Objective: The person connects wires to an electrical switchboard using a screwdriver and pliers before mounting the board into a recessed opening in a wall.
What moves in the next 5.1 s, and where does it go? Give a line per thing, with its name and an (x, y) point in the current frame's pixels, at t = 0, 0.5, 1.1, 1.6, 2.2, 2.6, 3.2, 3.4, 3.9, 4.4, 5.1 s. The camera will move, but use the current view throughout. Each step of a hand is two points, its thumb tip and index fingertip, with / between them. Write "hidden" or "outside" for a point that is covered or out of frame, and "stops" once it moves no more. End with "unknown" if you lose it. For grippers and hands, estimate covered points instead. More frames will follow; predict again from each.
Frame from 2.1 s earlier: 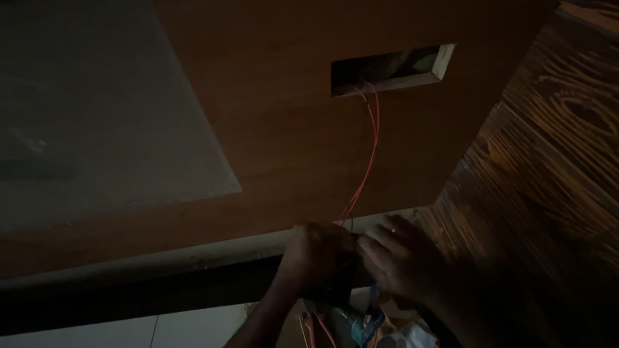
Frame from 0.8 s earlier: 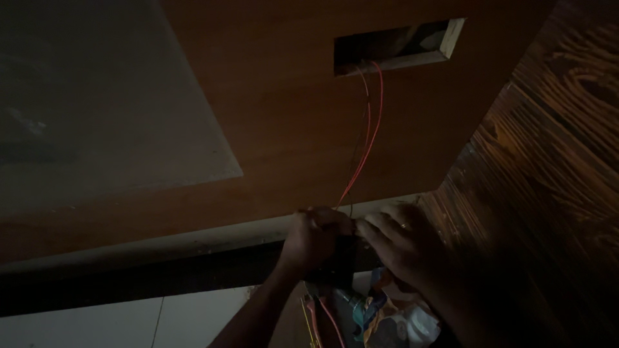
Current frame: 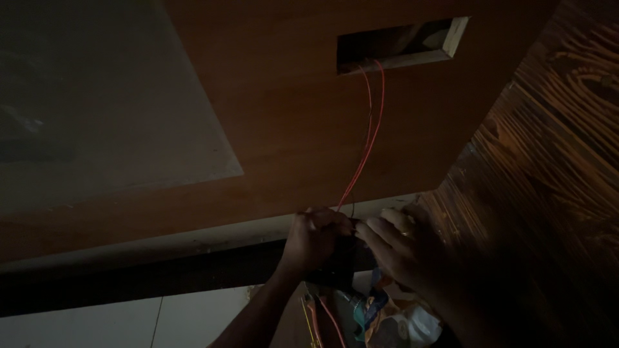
black switchboard: (339, 257) (343, 257) (345, 260) (344, 263) (351, 259) (349, 262) (344, 260) (340, 261) (332, 264) (329, 262) (299, 240)
red electrical wires: (369, 143) (370, 142) (369, 143) (371, 144) (371, 140) (370, 145) (370, 140) (364, 141) (364, 143) (360, 153) (365, 146)
left hand: (339, 225)/(344, 226) (344, 228)/(346, 227) (347, 227)/(351, 225) (349, 231)/(351, 229) (347, 228)/(352, 234) (353, 233)/(354, 230) (342, 218)/(353, 228) (346, 230)/(345, 226) (342, 237)/(338, 230) (313, 276)/(321, 249) (264, 212)/(297, 206)
right hand: (359, 241)/(361, 224) (364, 233)/(369, 229) (368, 231)/(365, 243) (366, 250)/(367, 227) (370, 231)/(374, 247) (378, 261)/(377, 233) (364, 249)/(367, 219) (377, 264)/(362, 239) (356, 253)/(359, 243) (334, 249)/(332, 250) (296, 300)/(309, 306)

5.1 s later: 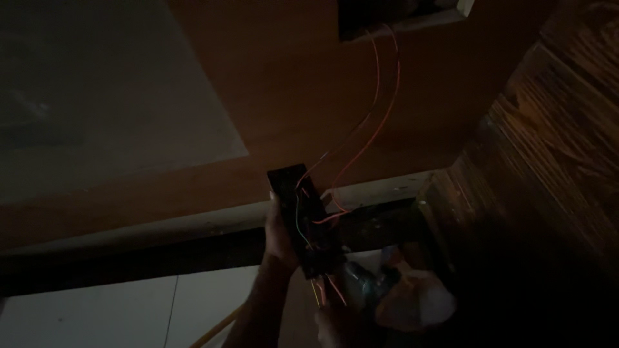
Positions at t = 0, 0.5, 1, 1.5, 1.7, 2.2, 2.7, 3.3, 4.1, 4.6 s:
black switchboard: (307, 221) (314, 219) (315, 214) (324, 217) (323, 218) (321, 219) (323, 217) stops
yellow screwdriver: (316, 298) (306, 313) (336, 304) (371, 252) (372, 253) (381, 252) (385, 247) (397, 243) (406, 246) (405, 245)
red electrical wires: (375, 121) (379, 118) (384, 120) (389, 116) (390, 118) (390, 117) (389, 115) (396, 118) stops
left hand: (270, 193)/(304, 186) (284, 189)/(317, 184) (315, 200)/(318, 185) (327, 210)/(329, 191) (331, 207)/(332, 193) (329, 200)/(333, 191) (281, 193)/(335, 189) (287, 191)/(338, 189) (290, 191)/(338, 186) (292, 190)/(343, 189)
right hand: (305, 281)/(319, 286) (322, 275)/(331, 279) (374, 276)/(378, 270) (372, 228)/(380, 222) (373, 230)/(381, 225) (373, 231)/(382, 227) (374, 231)/(387, 237) (377, 230)/(384, 218) (383, 227)/(388, 222) (382, 230)/(389, 222)

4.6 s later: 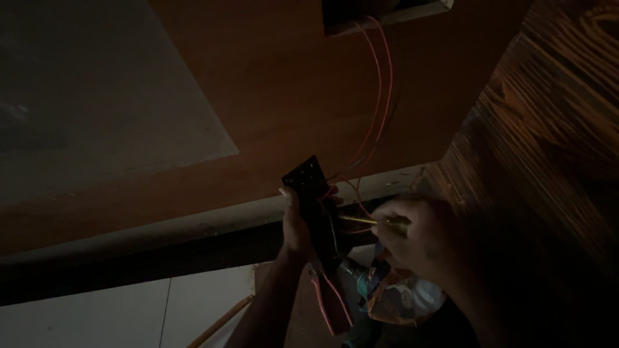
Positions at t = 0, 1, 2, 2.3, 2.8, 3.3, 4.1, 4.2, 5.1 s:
black switchboard: (316, 214) (317, 214) (343, 224) (346, 220) (356, 227) (355, 224) (362, 226) (361, 226) (355, 228)
yellow screwdriver: (375, 221) (375, 171) (359, 217) (354, 232) (376, 194) (386, 212) (390, 210) (390, 214) (400, 204)
red electrical wires: (382, 114) (381, 112) (381, 110) (386, 109) (384, 111) (388, 109) (393, 108) (394, 109) (388, 111)
left hand: (280, 188)/(332, 185) (282, 189)/(326, 183) (317, 184)/(353, 186) (341, 188)/(352, 191) (355, 198)/(361, 194) (338, 186)/(362, 190) (351, 191)/(372, 189) (350, 190)/(369, 190) (350, 190)/(363, 195)
right hand: (370, 223)/(377, 215) (371, 207)/(385, 200) (369, 206)/(369, 199) (364, 215)/(355, 203) (376, 207)/(366, 197) (385, 214)/(378, 207) (391, 212)/(382, 206) (391, 212)/(383, 205) (374, 218)/(378, 213)

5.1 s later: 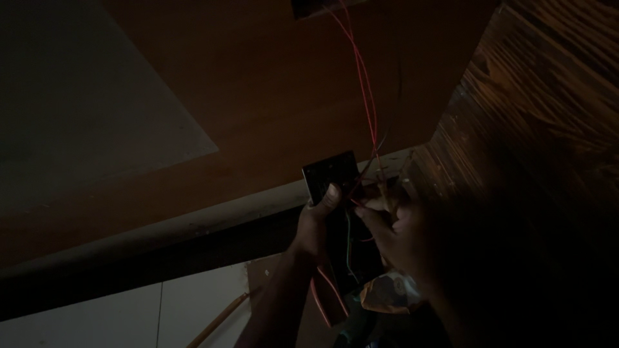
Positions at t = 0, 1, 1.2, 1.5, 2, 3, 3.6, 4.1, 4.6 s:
black switchboard: (341, 220) (349, 225) (349, 227) (356, 225) (358, 228) (334, 213) (330, 210) (318, 204) (319, 204)
yellow screwdriver: (385, 193) (375, 194) (375, 200) (379, 197) (385, 201) (390, 218) (382, 211) (376, 210) (376, 209)
left hand: (332, 183)/(348, 185) (357, 198)/(362, 192) (357, 205)/(362, 197) (356, 205)/(359, 197) (358, 207)/(362, 200) (334, 191)/(339, 179) (341, 191)/(340, 177) (327, 187)/(331, 176) (328, 189)/(329, 180)
right hand: (359, 210)/(363, 204) (369, 217)/(378, 215) (376, 217)/(379, 218) (375, 205)/(372, 199) (379, 210)/(376, 198) (388, 229)/(391, 219) (382, 220)/(386, 213) (364, 218)/(381, 204) (366, 217)/(380, 205)

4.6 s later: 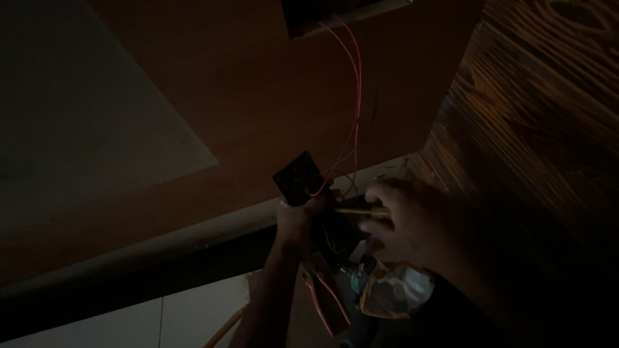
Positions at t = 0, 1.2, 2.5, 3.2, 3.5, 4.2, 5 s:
black switchboard: (315, 210) (313, 197) (312, 182) (319, 186) (325, 187) (324, 190) (336, 202)
yellow screwdriver: (368, 212) (373, 216) (370, 195) (375, 200) (380, 194) (376, 199) (416, 103)
red electrical wires: (359, 104) (365, 100) (370, 96) (375, 94) (374, 92) (374, 93) (361, 79)
left hand: (323, 195)/(325, 186) (328, 190)/(330, 173) (323, 167)/(327, 156) (334, 175)/(333, 178) (339, 166)/(340, 160) (337, 175)/(337, 175) (270, 172)/(323, 155)
right hand: (359, 219)/(372, 208) (367, 230)/(380, 201) (369, 199)/(378, 198) (374, 199)/(384, 199) (391, 210)/(395, 187) (380, 195)/(400, 209) (391, 111)/(396, 125)

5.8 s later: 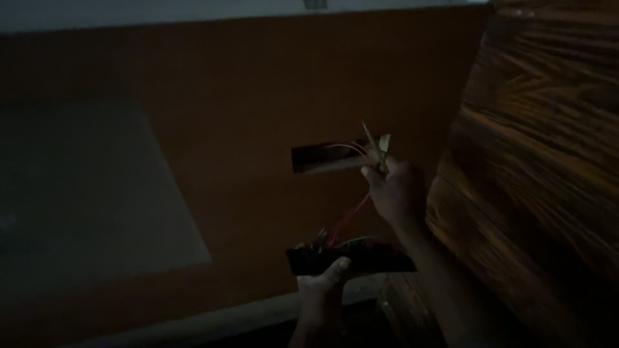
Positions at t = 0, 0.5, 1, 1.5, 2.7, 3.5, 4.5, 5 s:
black switchboard: (350, 259) (323, 231) (347, 204) (354, 192) (363, 205) (359, 220) (343, 209) (358, 223)
yellow screwdriver: (376, 150) (379, 160) (431, 194) (425, 184) (432, 175) (428, 177) (418, 172) (426, 164)
red electrical wires: (368, 189) (358, 176) (347, 174) (347, 170) (353, 164) (341, 165) (335, 191) (341, 202)
left hand: (344, 257)/(328, 241) (313, 235)/(302, 223) (345, 219)/(318, 193) (282, 177)/(317, 176) (362, 164)/(360, 152) (341, 190)/(334, 186) (350, 175)/(347, 176) (387, 174)/(406, 164)
right hand: (364, 168)/(372, 156) (389, 163)/(397, 161) (391, 205)/(393, 202) (393, 197)/(404, 211) (374, 202)/(403, 165) (376, 211)/(381, 199) (381, 193)/(382, 185) (386, 186)/(380, 185)

